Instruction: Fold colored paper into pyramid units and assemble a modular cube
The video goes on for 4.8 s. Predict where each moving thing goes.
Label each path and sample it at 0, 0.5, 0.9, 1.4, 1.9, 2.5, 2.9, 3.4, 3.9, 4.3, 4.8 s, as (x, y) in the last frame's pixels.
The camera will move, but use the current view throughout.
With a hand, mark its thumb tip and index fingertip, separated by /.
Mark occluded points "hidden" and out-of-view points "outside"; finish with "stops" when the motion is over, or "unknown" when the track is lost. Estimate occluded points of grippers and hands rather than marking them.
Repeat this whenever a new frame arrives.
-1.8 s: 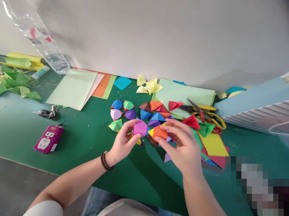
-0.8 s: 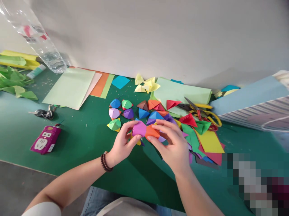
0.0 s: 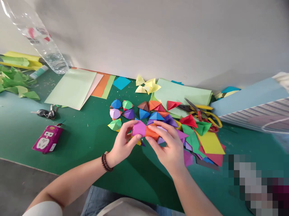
multicolored modular origami assembly: (139, 131) (140, 129) (142, 127) (139, 128) (136, 165) (130, 148) (136, 140) (140, 138) (141, 139) (141, 140) (145, 153)
orange and yellow paper unit: (152, 132) (153, 132) (152, 135) (143, 141) (122, 180) (118, 160) (135, 153) (140, 152) (141, 152) (141, 154) (143, 169)
lavender paper pyramid unit: (115, 113) (115, 113) (115, 113) (115, 113) (115, 113) (115, 115) (159, 113) (165, 146) (164, 147) (167, 145) (157, 123)
left hand: (140, 136)/(138, 123) (140, 135)/(136, 117) (138, 133)/(138, 118) (131, 127)/(135, 121) (122, 153)/(141, 153) (115, 135)/(138, 138) (130, 137)/(139, 126) (143, 150)/(143, 130) (145, 152)/(143, 132) (145, 153)/(145, 133) (146, 172)/(151, 147)
right hand: (148, 136)/(148, 127) (152, 139)/(159, 125) (152, 141)/(157, 136) (144, 150)/(145, 147) (128, 119)/(126, 116) (114, 117)/(115, 111) (155, 117)/(158, 106) (169, 150)/(160, 140) (167, 150)/(159, 140) (169, 150)/(161, 139) (157, 127)/(155, 119)

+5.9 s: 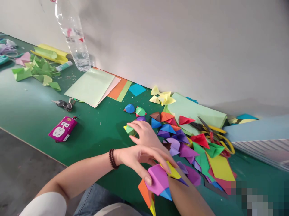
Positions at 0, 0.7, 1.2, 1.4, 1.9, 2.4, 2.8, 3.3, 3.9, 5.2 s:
multicolored modular origami assembly: (159, 179) (158, 143) (157, 141) (156, 141) (156, 141) (157, 142) (157, 142) (158, 142) (158, 143) (159, 145)
orange and yellow paper unit: (147, 195) (159, 157) hidden hidden hidden hidden hidden hidden hidden (158, 158)
green and yellow paper unit: (129, 129) (186, 142) (177, 144) (176, 145) (176, 146) (178, 148) (178, 150) (179, 150) (179, 151) (177, 150)
left hand: (151, 197)/(172, 179) (161, 151)/(158, 135) (161, 152)/(158, 135) (162, 152)/(158, 135) (163, 155)/(159, 137) (163, 156)/(160, 137) (163, 158)/(161, 138) (162, 158)/(164, 141) (161, 158)/(164, 141) (161, 150)/(163, 140)
right hand: (133, 135)/(129, 124) (178, 141)/(180, 130) (173, 146)/(176, 132) (172, 147)/(175, 134) (172, 147)/(175, 135) (173, 150)/(175, 138) (173, 151)/(174, 138) (174, 151)/(174, 140) (175, 150)/(174, 142) (173, 153)/(172, 139)

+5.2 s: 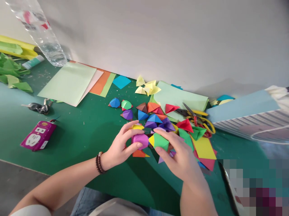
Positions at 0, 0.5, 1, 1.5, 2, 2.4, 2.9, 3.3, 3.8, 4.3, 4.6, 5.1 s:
orange and yellow paper unit: (140, 154) (140, 155) (138, 155) (139, 155) (139, 155) (137, 153) (137, 156) (137, 154) (138, 154) (137, 155) (137, 157) (131, 151)
green and yellow paper unit: (160, 142) (155, 143) (154, 143) (154, 145) (155, 144) (152, 141) (154, 145) (154, 146) (154, 146) (153, 147) (152, 148) (143, 134)
left hand: (142, 146)/(145, 134) (143, 146)/(146, 134) (142, 148)/(145, 134) (142, 148)/(145, 134) (140, 150)/(143, 134) (140, 147)/(142, 133) (141, 147)/(144, 135) (141, 148)/(144, 136) (142, 148)/(145, 138) (142, 150)/(145, 138) (138, 146)/(144, 135) (129, 126)/(141, 127)
right hand: (155, 146)/(154, 131) (149, 147)/(149, 133) (148, 149)/(149, 132) (149, 148)/(147, 137) (151, 150)/(151, 134) (148, 146)/(147, 138) (149, 146)/(147, 141) (148, 145)/(146, 142) (148, 145)/(147, 144) (145, 147)/(147, 141) (154, 151)/(154, 131) (180, 149)/(175, 128)

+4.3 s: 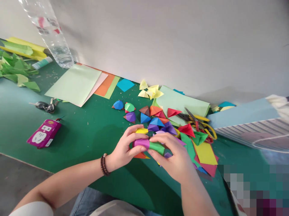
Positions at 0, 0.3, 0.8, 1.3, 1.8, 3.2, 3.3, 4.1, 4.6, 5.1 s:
multicolored modular origami assembly: (142, 142) (144, 144) (143, 140) (140, 139) (147, 143) (139, 146) (139, 145) (133, 145) (137, 149) (137, 149)
orange and yellow paper unit: (141, 156) (141, 157) (135, 151) (129, 145) hidden hidden hidden hidden hidden hidden
lavender paper pyramid unit: hidden hidden hidden hidden hidden (143, 129) (143, 129) (143, 129) (154, 145) (155, 147)
green and yellow paper unit: (157, 148) (156, 149) (147, 136) (138, 123) (158, 151) (146, 153) (146, 152) (141, 153) (144, 160) (145, 160)
left hand: (146, 151)/(149, 139) (142, 146)/(148, 136) (134, 128)/(145, 129) (133, 126)/(147, 132) (146, 154)/(143, 126) (142, 158)/(145, 136) (141, 157)/(144, 136) (136, 160)/(138, 133) (137, 160)/(144, 142) (138, 158)/(145, 142)
right hand: (149, 148)/(150, 143) (157, 152)/(158, 133) (183, 151)/(179, 131) (151, 155)/(156, 127) (175, 141)/(159, 127) (147, 150)/(145, 135) (149, 149)/(147, 134) (141, 134)/(142, 125) (153, 152)/(150, 140) (154, 153)/(150, 142)

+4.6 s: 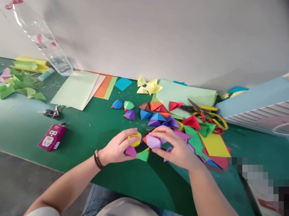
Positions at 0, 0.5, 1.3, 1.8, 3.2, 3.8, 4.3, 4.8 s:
multicolored modular origami assembly: (135, 145) (136, 146) (136, 145) (136, 144) (134, 142) (132, 135) stops
lavender paper pyramid unit: (153, 141) (154, 142) (152, 142) (149, 141) (144, 144) (142, 137) stops
green and yellow paper unit: (143, 155) (144, 156) (144, 155) (145, 154) (135, 152) (130, 139) (130, 135) (130, 135)
left hand: (138, 156)/(141, 139) (138, 155)/(142, 138) (139, 157)/(141, 139) (140, 159)/(140, 138) (129, 154)/(138, 137) (134, 152)/(137, 131) (130, 137)/(135, 130) (129, 134)/(134, 129)
right hand: (153, 148)/(148, 136) (153, 148)/(149, 138) (151, 148)/(146, 138) (147, 147)/(144, 135) (147, 153)/(141, 141) (143, 145)/(139, 133) (145, 144)/(139, 134) (143, 143)/(138, 136)

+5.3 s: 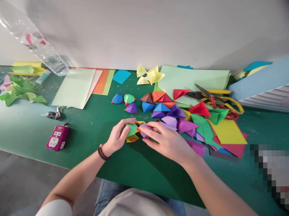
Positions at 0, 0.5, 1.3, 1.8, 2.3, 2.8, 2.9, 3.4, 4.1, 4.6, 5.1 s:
multicolored modular origami assembly: (134, 131) (136, 131) (138, 131) (139, 131) (139, 131) (139, 131) (139, 131) (142, 134) (142, 133) (140, 135) (140, 138)
lavender paper pyramid unit: (144, 130) (144, 131) (146, 133) (146, 130) (146, 129) (146, 129) (146, 130) (152, 138) (147, 139) (146, 142) (142, 147)
green and yellow paper unit: (131, 130) (133, 131) (136, 135) (137, 135) (136, 135) (136, 134) (137, 135) (141, 140) (135, 141) (134, 142) hidden
left hand: (129, 126)/(135, 124) (133, 131)/(137, 124) (140, 142)/(141, 130) (140, 140)/(142, 129) (139, 138)/(141, 129) (139, 138)/(141, 129) (140, 139)/(141, 129) (144, 147)/(141, 143) (139, 144)/(144, 133) (137, 145)/(142, 140) (140, 143)/(139, 144)
right hand: (146, 137)/(140, 129) (145, 137)/(140, 127) (143, 139)/(142, 131) (145, 135)/(142, 131) (145, 133)/(142, 131) (145, 133)/(141, 132) (146, 133)/(143, 130) (153, 131)/(148, 120) (149, 133)/(145, 121) (151, 131)/(146, 121) (147, 137)/(143, 124)

